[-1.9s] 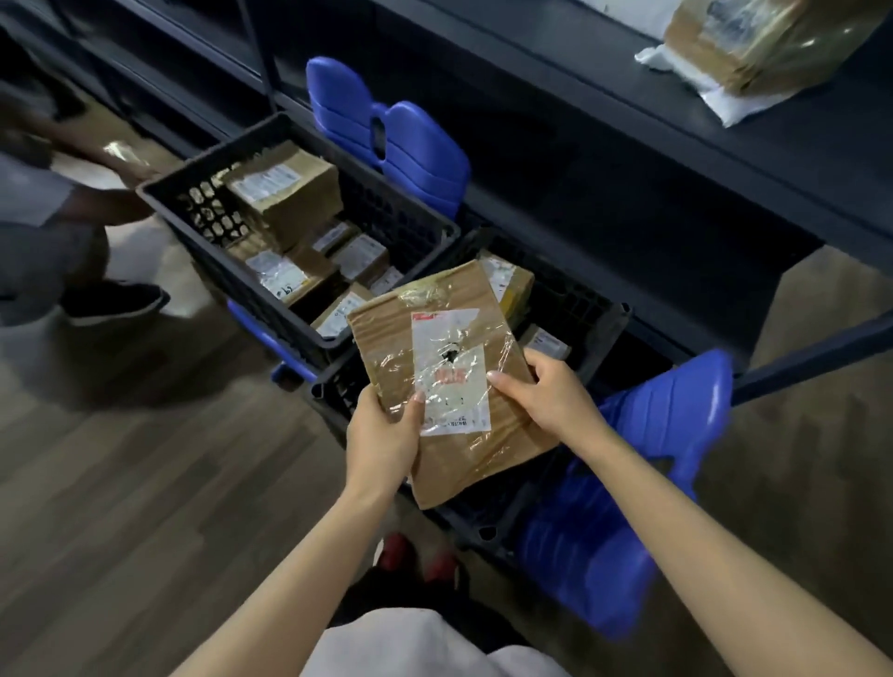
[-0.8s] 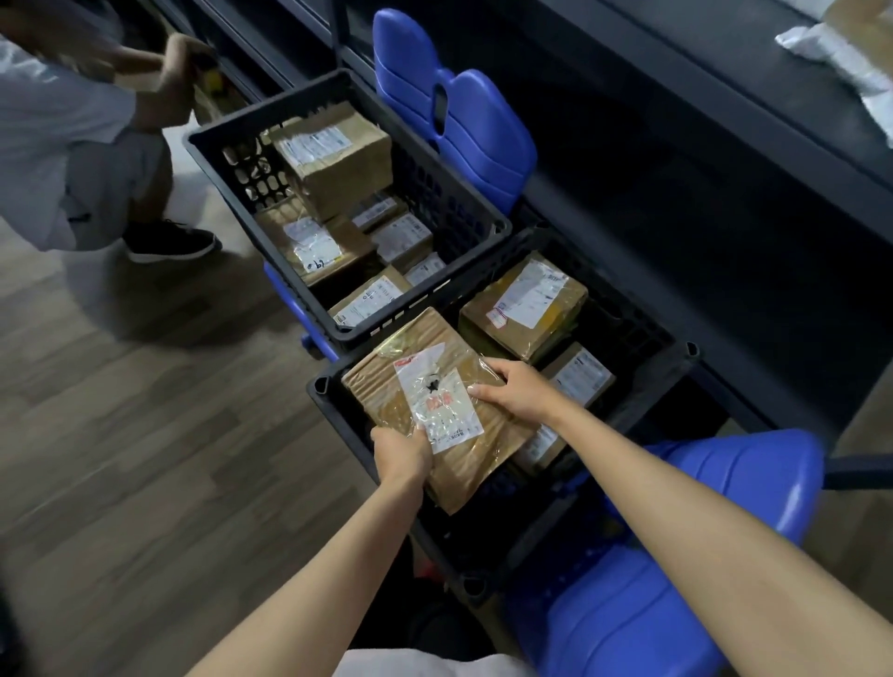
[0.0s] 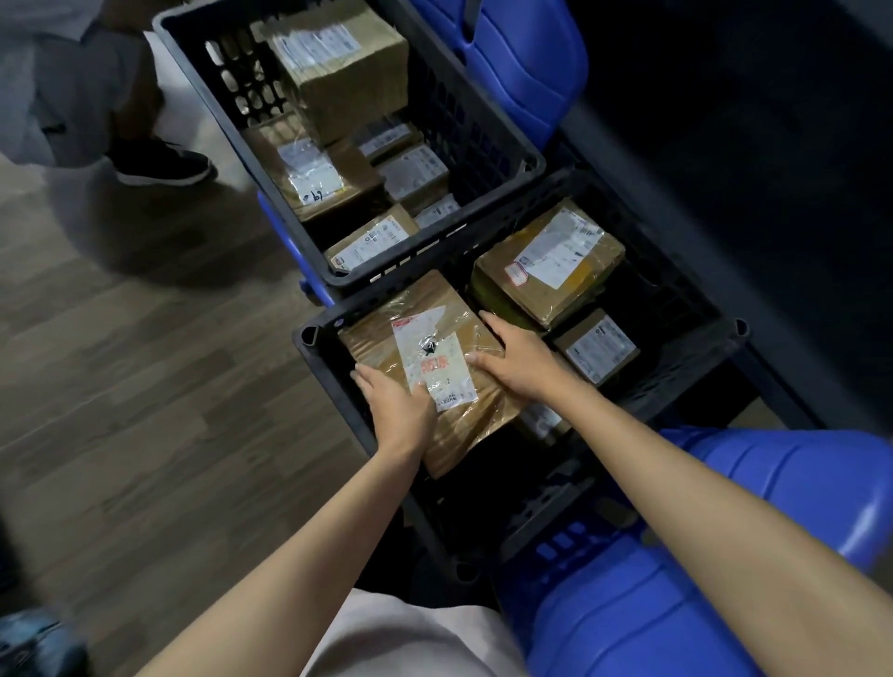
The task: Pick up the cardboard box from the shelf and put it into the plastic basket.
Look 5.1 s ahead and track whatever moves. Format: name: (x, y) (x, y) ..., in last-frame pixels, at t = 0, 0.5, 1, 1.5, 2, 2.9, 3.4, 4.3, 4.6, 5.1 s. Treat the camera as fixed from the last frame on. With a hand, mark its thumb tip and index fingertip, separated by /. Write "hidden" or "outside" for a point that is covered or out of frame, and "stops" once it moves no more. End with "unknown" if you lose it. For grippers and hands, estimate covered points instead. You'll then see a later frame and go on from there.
left hand: (420, 377)/(354, 362) (443, 404)/(406, 350) (435, 360)/(408, 300) (426, 83)/outside outside outside outside outside outside outside
right hand: (466, 355)/(480, 310) (451, 397)/(451, 346) (455, 339)/(469, 285) (514, 98)/(599, 44) outside outside outside outside outside outside

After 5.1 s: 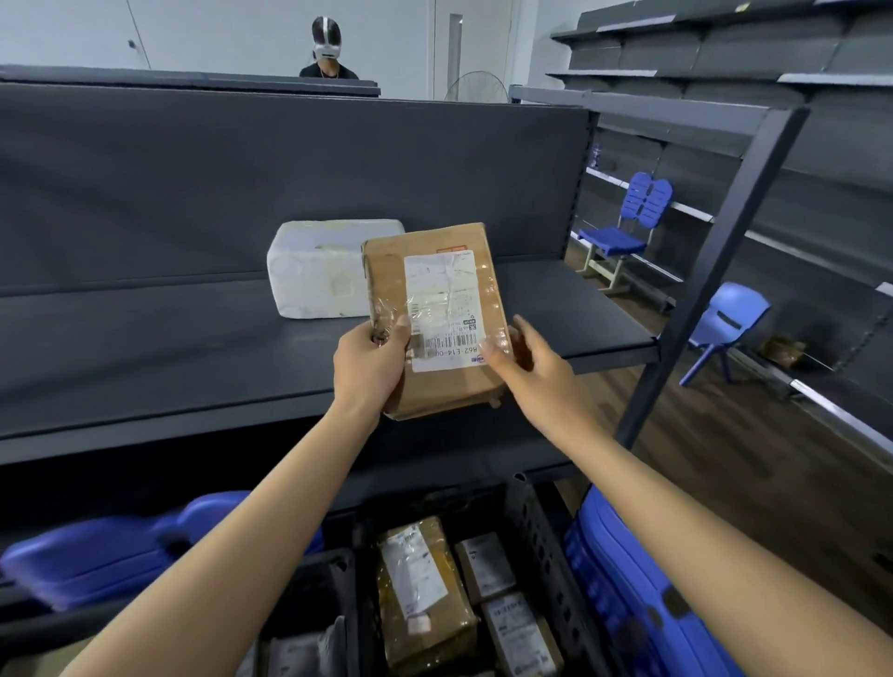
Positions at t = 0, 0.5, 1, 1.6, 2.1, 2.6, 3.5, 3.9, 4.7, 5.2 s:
cardboard box with barcode label: (437, 318) (407, 383) (335, 479) (328, 460) (336, 478) (301, 491) (262, 657) (303, 661) (307, 653) (309, 647)
left hand: (403, 313)/(406, 340) (362, 404)/(365, 408) (294, 493)/(298, 392) (266, 501)/(248, 535) (240, 559)/(241, 528) (216, 576)/(213, 550) outside outside outside/(223, 654) outside
right hand: (482, 345)/(493, 317) (433, 422)/(433, 414) (336, 488)/(344, 449) (333, 436)/(397, 320) (334, 541)/(352, 480) (322, 555)/(350, 512) outside (294, 675)/(309, 672) outside outside/(301, 659)

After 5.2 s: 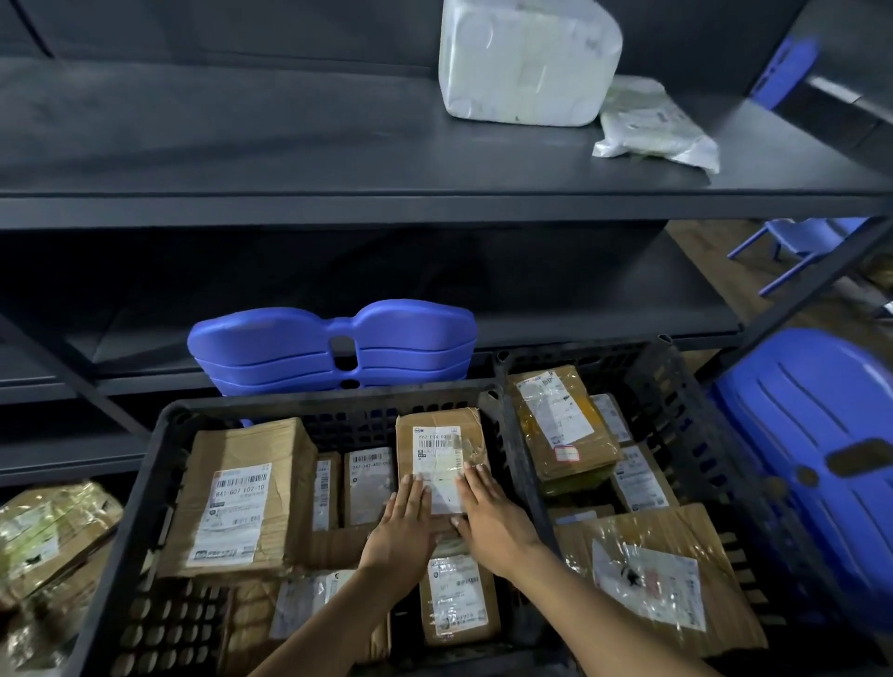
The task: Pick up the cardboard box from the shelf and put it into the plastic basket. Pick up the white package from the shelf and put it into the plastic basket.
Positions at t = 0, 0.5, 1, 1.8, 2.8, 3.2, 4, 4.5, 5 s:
white plastic package: (653, 124) (653, 124) (653, 124) (653, 124) (687, 91) (799, 104) (726, 139) (755, 176) (719, 230)
left hand: (431, 526)/(423, 477) (451, 468)/(431, 407) (588, 277)/(558, 205) (670, 162)/(646, 105) (700, 129)/(680, 109) (787, 68)/(755, 130) (780, 144)/(757, 128) (593, 153)/(644, 173) (631, 239)/(636, 250)
right hand: (454, 507)/(463, 464) (491, 463)/(495, 410) (629, 287)/(644, 231) (715, 153)/(722, 113) (732, 127)/(712, 122) outside outside/(822, 195) outside/(891, 157) outside/(879, 150)

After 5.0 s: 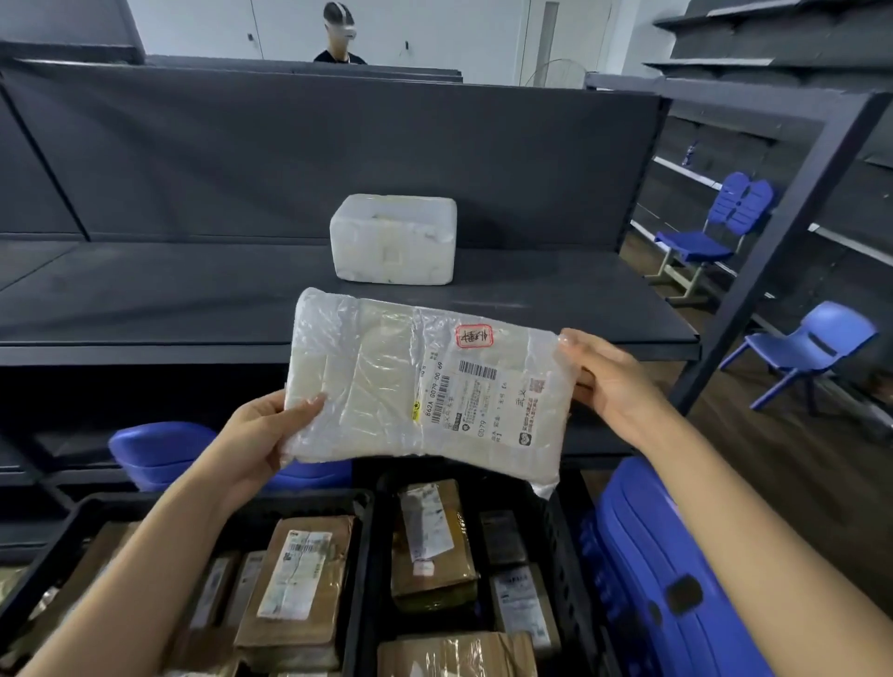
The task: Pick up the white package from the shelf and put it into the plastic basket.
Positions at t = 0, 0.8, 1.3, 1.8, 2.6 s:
white plastic package: (430, 387) (488, 435) (524, 458) (523, 516) (510, 533)
left hand: (324, 398)/(337, 404) (459, 408)/(464, 406) (496, 436)/(496, 431) (487, 484)/(487, 486) (482, 510)/(474, 523)
right hand: (559, 340)/(551, 332) (557, 485)/(550, 478) (564, 568)/(557, 554) (550, 613)/(576, 613) (487, 599)/(508, 552)

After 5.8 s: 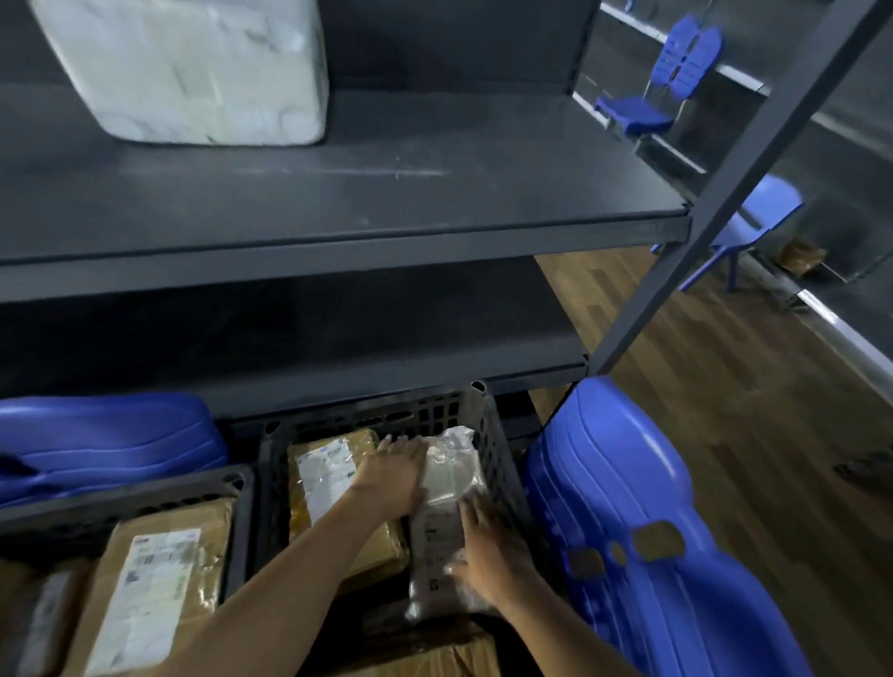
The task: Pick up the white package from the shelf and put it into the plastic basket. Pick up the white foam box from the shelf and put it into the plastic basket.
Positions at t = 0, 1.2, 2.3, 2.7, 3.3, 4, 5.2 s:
white plastic package: (446, 516) (433, 546) stops
white foam box: (188, 67) (188, 67) (188, 33) (148, 15) outside outside outside
left hand: (423, 482)/(423, 435) outside (132, 25)/(132, 42) (75, 12)/(65, 5) outside outside unknown
right hand: (448, 557)/(467, 487) (168, 170)/(212, 82) (245, 70)/(273, 44) (222, 80)/(271, 26) (100, 154)/outside outside outside

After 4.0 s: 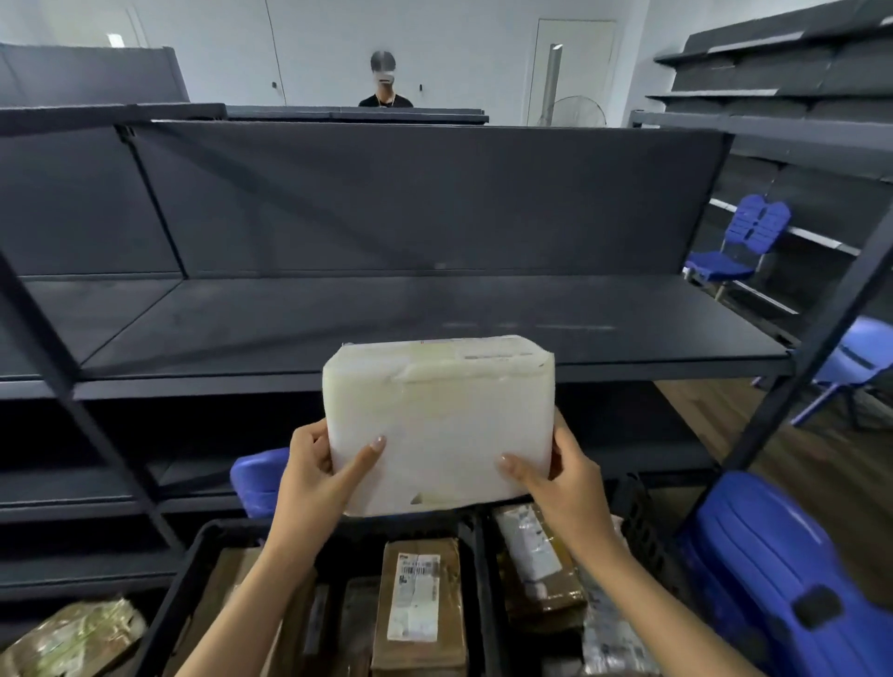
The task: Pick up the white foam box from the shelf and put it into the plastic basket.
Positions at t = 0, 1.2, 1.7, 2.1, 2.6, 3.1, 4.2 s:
white foam box: (438, 423) (429, 463) (415, 498) (407, 511) (320, 535) (307, 584) (328, 612)
left hand: (380, 432)/(353, 429) (347, 482)/(346, 463) (336, 499)/(333, 489) (331, 506)/(330, 495) (272, 504)/(273, 498) (296, 518)/(311, 501) (326, 546)/(342, 523)
right hand: (501, 459)/(532, 398) (536, 479)/(525, 438) (513, 493)/(501, 473) (499, 517)/(489, 495) (379, 583)/(384, 559) (304, 660)/(337, 646) outside

